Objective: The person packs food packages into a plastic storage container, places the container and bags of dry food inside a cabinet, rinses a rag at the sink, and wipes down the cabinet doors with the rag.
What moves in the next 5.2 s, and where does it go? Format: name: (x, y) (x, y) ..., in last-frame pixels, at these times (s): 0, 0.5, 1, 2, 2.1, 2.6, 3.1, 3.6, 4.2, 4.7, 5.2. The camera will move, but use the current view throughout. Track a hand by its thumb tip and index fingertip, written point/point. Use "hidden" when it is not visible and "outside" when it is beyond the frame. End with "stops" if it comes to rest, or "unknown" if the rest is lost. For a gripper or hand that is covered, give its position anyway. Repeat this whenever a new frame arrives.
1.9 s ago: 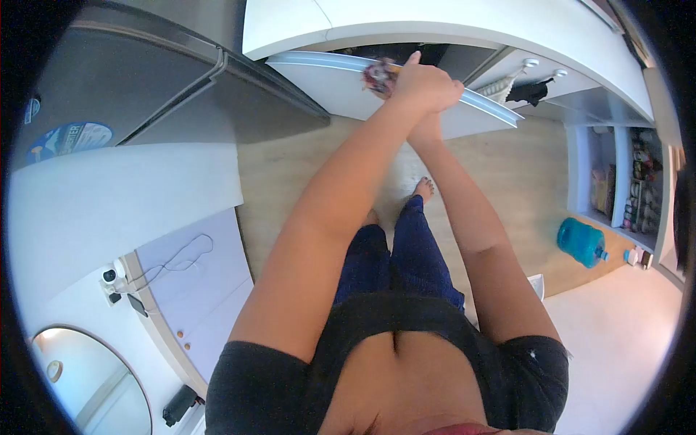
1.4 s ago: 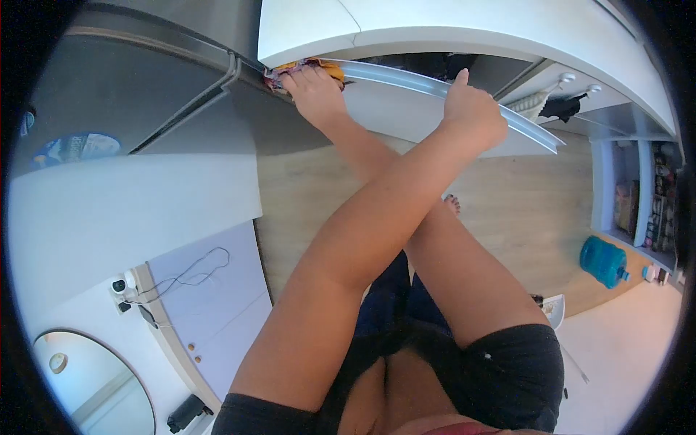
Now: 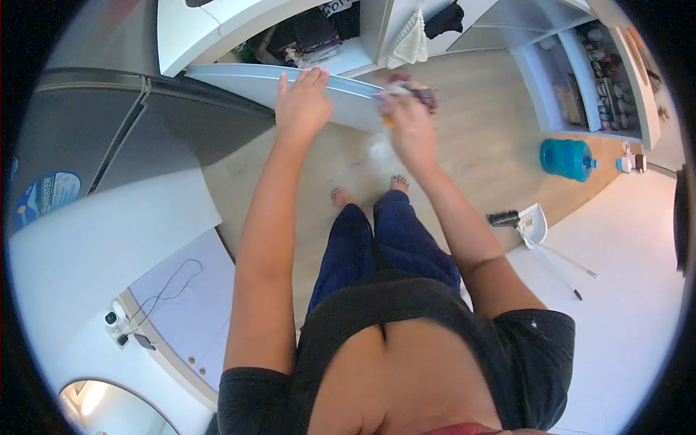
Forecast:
yellow and maroon patterned rag: (407, 97) (430, 117) (435, 152) (254, 159) (234, 173) (200, 77) (202, 80) (214, 58) (265, 25) (291, 9) outside
white cabinet door with metal edge: (310, 97) (315, 104) (293, 138) (250, 169) (246, 169) (245, 176) (244, 174) (223, 175) stops
left hand: (321, 93)/(323, 68) (326, 94)/(324, 72) (315, 149)/(297, 137) (224, 217)/(220, 211) (217, 217)/(208, 209) (214, 209)/(209, 206) (216, 207)/(213, 205) (285, 134)/(270, 126) (313, 95)/(301, 85) (318, 97)/(309, 91) (310, 108)/(302, 106)
right hand: (397, 112)/(388, 97) (426, 136)/(424, 130) (436, 144)/(426, 137) (255, 157)/(249, 149) (233, 177)/(226, 166) (193, 105)/(188, 89) (193, 98)/(186, 85) (212, 77)/(200, 73) (267, 41)/(256, 38) (289, 24)/(282, 19) outside

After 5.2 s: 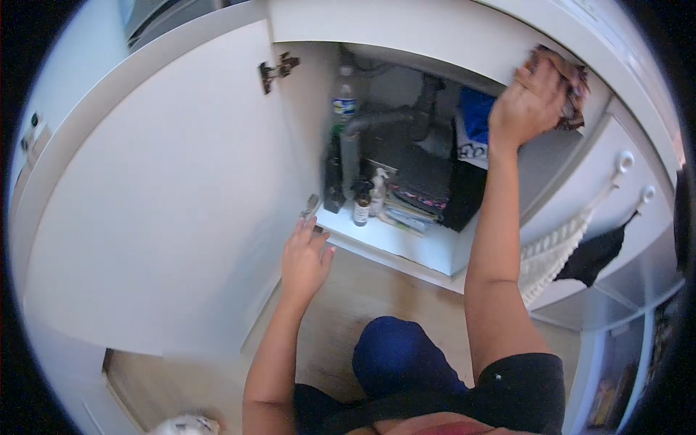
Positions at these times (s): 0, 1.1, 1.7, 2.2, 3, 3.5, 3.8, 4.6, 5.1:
yellow and maroon patterned rag: (557, 85) (92, 217) (90, 174) (130, 259) (245, 84) (155, 236) (110, 244) (123, 283) (272, 153)
white cabinet door with metal edge: (174, 207) (174, 207) (174, 207) (175, 204) (169, 215) (183, 215) (187, 216) (201, 211) (172, 227)
left hand: (330, 251)/(325, 236) (173, 327)/(151, 324) (130, 343)/(134, 325) (135, 334)/(144, 308) (145, 327)/(144, 309) (144, 328)/(144, 309) (141, 332)/(144, 310) (144, 334)/(150, 314) (149, 331)/(149, 314)
right hand: (520, 71)/(541, 58) (110, 257)/(96, 242) (49, 194)/(40, 167) (136, 280)/(126, 271) (203, 76)/(212, 52) (157, 268)/(146, 253) (126, 260)/(107, 259) (147, 309)/(131, 308) (256, 149)/(275, 134)

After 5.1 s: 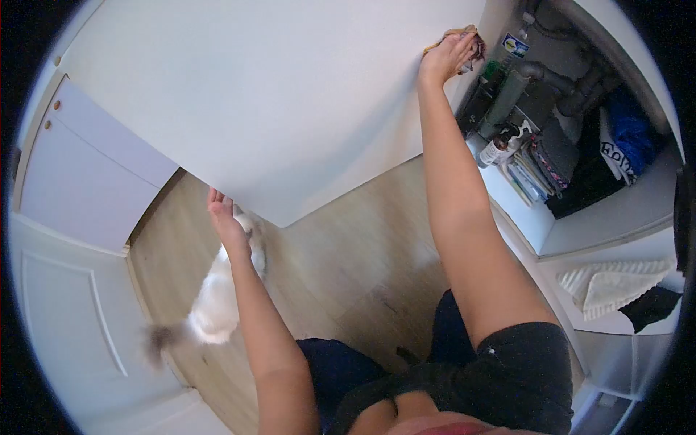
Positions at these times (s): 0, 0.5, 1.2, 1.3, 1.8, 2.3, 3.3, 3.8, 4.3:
yellow and maroon patterned rag: (462, 47) (442, 32) (286, 160) (274, 125) (317, 189) (339, 191) (284, 174) (298, 190) (431, 81)
white cabinet door with metal edge: (283, 87) (279, 89) (292, 134) (291, 139) (280, 135) (285, 143) (282, 148) (287, 131) (286, 88)
left hand: (211, 204)/(214, 183) (211, 201)/(215, 186) (203, 206)/(212, 182) (204, 204)/(212, 179) (213, 200)/(213, 183) (224, 196)/(214, 183) (217, 204)/(217, 190) (220, 205)/(217, 194) (226, 198)/(218, 188)
right hand: (451, 33)/(467, 31) (410, 36)/(437, 21) (303, 172)/(283, 170) (272, 148)/(253, 139) (330, 205)/(318, 194) (339, 176)/(357, 181) (277, 205)/(268, 201) (297, 213)/(282, 213) (425, 77)/(443, 62)

